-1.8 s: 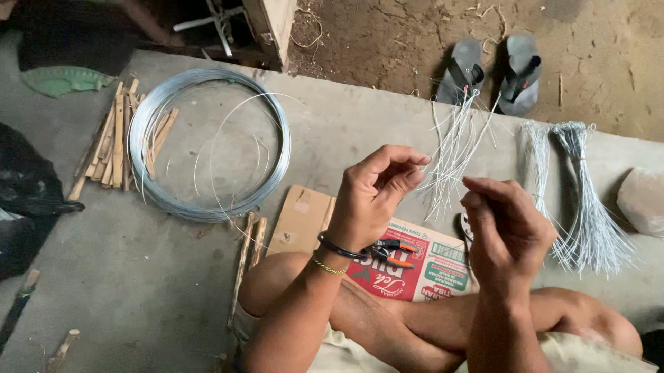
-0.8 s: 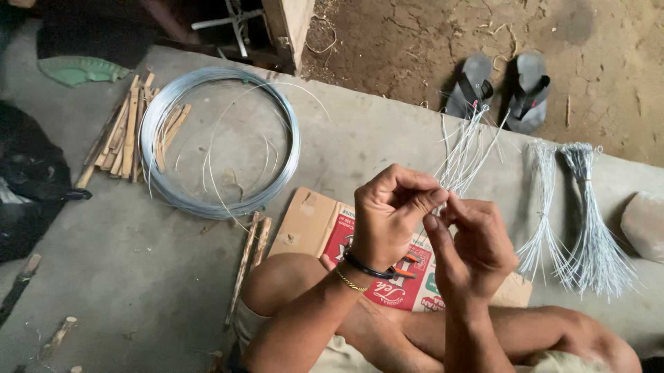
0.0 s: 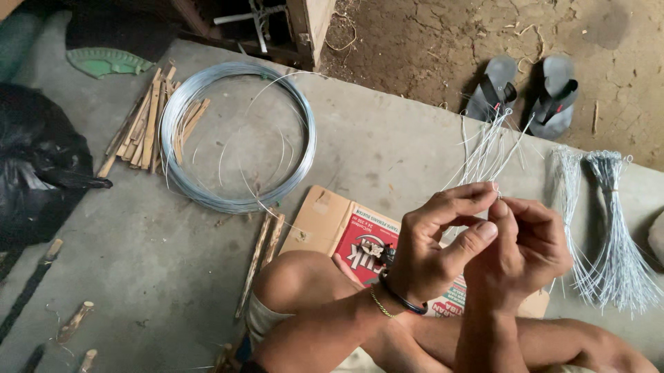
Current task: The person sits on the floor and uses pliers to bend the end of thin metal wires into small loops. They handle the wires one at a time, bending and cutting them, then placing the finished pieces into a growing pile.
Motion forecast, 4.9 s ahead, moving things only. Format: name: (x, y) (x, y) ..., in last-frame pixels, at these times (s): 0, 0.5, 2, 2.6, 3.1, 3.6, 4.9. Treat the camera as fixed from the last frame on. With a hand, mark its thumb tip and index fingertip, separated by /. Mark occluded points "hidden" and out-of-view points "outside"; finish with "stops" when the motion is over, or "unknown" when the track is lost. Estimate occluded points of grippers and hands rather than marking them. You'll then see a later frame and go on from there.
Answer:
thin metal wire: (497, 195) (476, 226) (481, 223) (507, 259) (486, 221) (489, 239) (472, 228)
left hand: (482, 233)/(485, 206) (469, 234)/(472, 215) (486, 234)/(476, 232) (486, 270)/(493, 258) (492, 234)/(483, 234) (489, 255)/(496, 237) (476, 234)/(470, 225)
right hand: (503, 202)/(504, 209) (490, 228)/(485, 233) (489, 232)/(495, 247) (523, 258)/(514, 264) (498, 236)/(496, 248) (506, 242)/(497, 242) (485, 233)/(486, 244)

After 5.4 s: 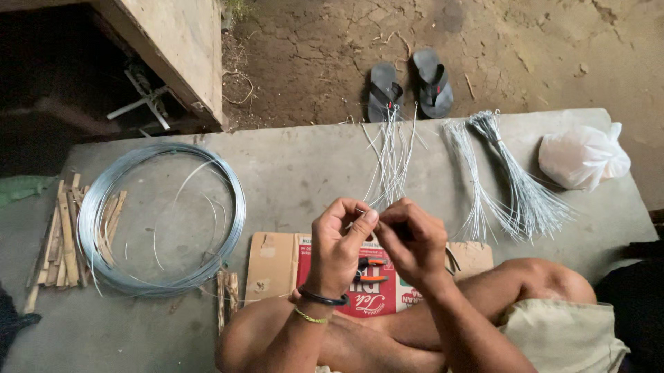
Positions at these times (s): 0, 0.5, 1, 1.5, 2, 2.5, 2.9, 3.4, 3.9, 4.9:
silver metal pliers: (422, 237) (422, 237) (422, 237) (432, 238) (414, 253) (377, 237) (378, 238) (381, 236) stops
thin metal wire: (376, 219) (358, 202) (362, 183) (363, 197) (358, 197) (371, 223) (391, 226) (397, 220) (381, 205) (393, 175)
left hand: (373, 211)/(373, 215) (346, 209)/(349, 206) (349, 210)/(349, 210) (342, 207)/(344, 206) (339, 205)/(338, 205) (363, 224)/(360, 220) (369, 229)/(359, 214) (370, 226)/(358, 214) (371, 219)/(359, 210) (370, 219)/(371, 208)
right hand: (378, 222)/(385, 222) (417, 188)/(437, 173) (382, 245)/(391, 240) (430, 254)/(442, 232) (413, 258)/(417, 258) (372, 239)/(374, 222) (371, 237)/(374, 223) (375, 235)/(376, 219) (376, 234)/(381, 222) (379, 245)/(383, 237)

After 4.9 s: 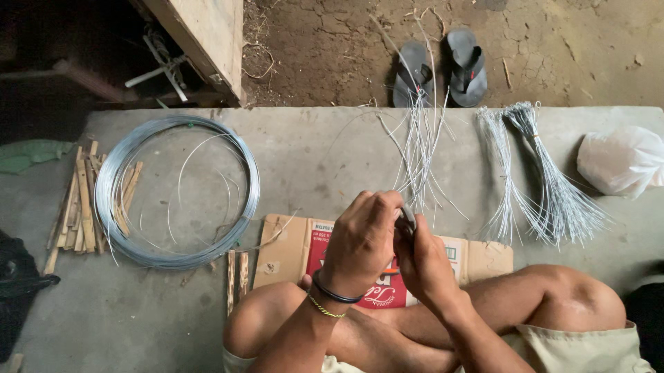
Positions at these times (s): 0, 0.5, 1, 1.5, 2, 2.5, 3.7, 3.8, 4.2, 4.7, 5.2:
silver metal pliers: (407, 227) (403, 227) (453, 235) (452, 241) (446, 235) (440, 225) (416, 227) (417, 226) (410, 225) (439, 255) (447, 254)
thin metal wire: (423, 166) (413, 178) (401, 189) (403, 188) (396, 135) (418, 137) (437, 144) (440, 144) (433, 144) (387, 208) (391, 216)
left hand: (396, 212)/(400, 200) (391, 199)/(385, 185) (371, 195)/(363, 177) (380, 207)/(366, 182) (371, 199)/(367, 185) (378, 206)/(388, 190) (401, 223)/(408, 198) (405, 226)/(411, 201) (387, 206)/(393, 191) (383, 209)/(374, 178) (382, 205)/(371, 181)
right hand: (400, 238)/(405, 230) (395, 238)/(401, 230) (449, 249)/(462, 240) (447, 250)/(459, 229) (448, 247)/(459, 233) (427, 230)/(429, 220) (413, 238)/(415, 216) (412, 235)/(414, 216) (415, 247)/(410, 224) (434, 244)/(438, 232) (403, 225)/(399, 220)

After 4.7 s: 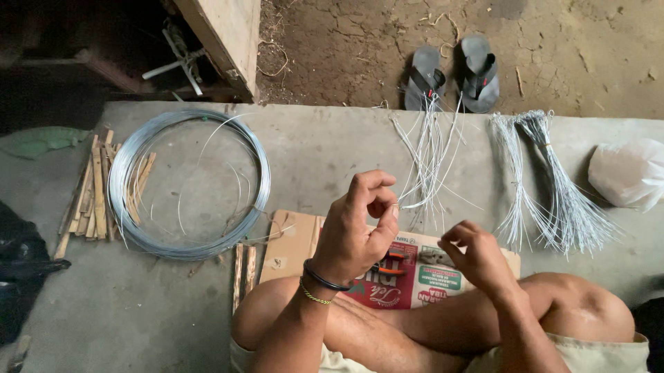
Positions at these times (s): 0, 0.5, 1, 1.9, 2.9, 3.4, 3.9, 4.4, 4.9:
orange and black wire cutters: (382, 264) (382, 264) (382, 264) (382, 264) (366, 250) (380, 253) (387, 222) (392, 219) (390, 229)
thin metal wire: (398, 207) (401, 216) (400, 199) (303, 204) (335, 183) (348, 188) (362, 201) (367, 202) (372, 207)
left hand: (393, 208)/(387, 177) (392, 205)/(383, 180) (406, 203)/(402, 204) (178, 161)/(187, 163) (338, 183)/(339, 180) (352, 186)/(355, 183) (369, 197)/(372, 193) (371, 199)/(374, 196) (376, 205)/(376, 204)
right hand: (440, 247)/(444, 236) (412, 225)/(408, 220) (410, 215)/(401, 225) (383, 229)/(380, 229) (381, 271)/(376, 241) (372, 271)/(372, 269) (375, 239)/(374, 236) (378, 233)/(378, 223) (370, 243)/(373, 246)

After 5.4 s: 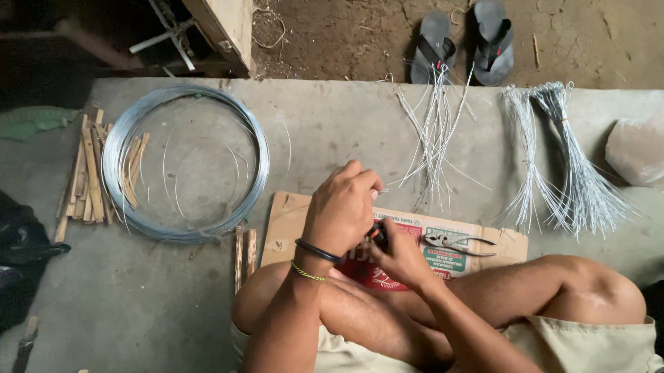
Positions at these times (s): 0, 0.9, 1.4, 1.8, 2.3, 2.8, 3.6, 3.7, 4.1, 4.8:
thin metal wire: (373, 194) (461, 161) hidden hidden hidden hidden hidden hidden hidden hidden
thin metal wire: hidden (295, 152) (295, 139) (313, 138) (337, 162) (341, 147) (344, 150) (371, 156) (440, 188) (506, 204)
small bundle of looped wires: (530, 161) (530, 161) (530, 161) (524, 155) (539, 132) (502, 173) (583, 159) (607, 157) stops
left hand: (369, 188)/(379, 188) (367, 172)/(366, 148) (312, 165)/(302, 154) (324, 150)/(310, 137) (381, 170)/(376, 167) (377, 156)/(372, 156) (392, 166)/(389, 163) (425, 183)/(420, 182) (490, 218)/(488, 204) (471, 220)/(462, 217)
right hand: (368, 248)/(378, 231) (459, 177)/(454, 167) (486, 189)/(489, 177) (505, 169)/(537, 152) (503, 171)/(511, 154) (457, 199)/(454, 180) (500, 168)/(519, 151) (486, 173)/(486, 158) (469, 210)/(466, 169) (566, 164)/(562, 142)

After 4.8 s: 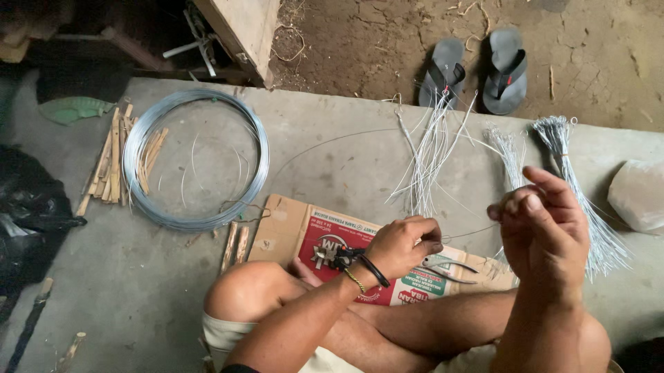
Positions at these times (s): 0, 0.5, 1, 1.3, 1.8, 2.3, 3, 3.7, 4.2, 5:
thin metal wire: (462, 234) (481, 235) (476, 217) (487, 210) (414, 352) (433, 318) (416, 190) (392, 199) (415, 192) (433, 218)
left hand: (440, 246)/(433, 242) (432, 245)/(426, 240) (366, 181)/(359, 178) (321, 169)/(316, 169) (325, 242)/(336, 157) (324, 184)/(317, 148) (365, 196)/(363, 212) (356, 188)/(363, 177) (384, 189)/(390, 176) (432, 221)/(432, 215)
right hand: (532, 201)/(531, 179) (652, 212)/(646, 205) outside (657, 242)/(660, 236) (518, 194)/(514, 176) (489, 193)/(489, 186) (485, 196)/(491, 188) (439, 235)/(432, 219) (463, 223)/(460, 206) (444, 229)/(446, 217)

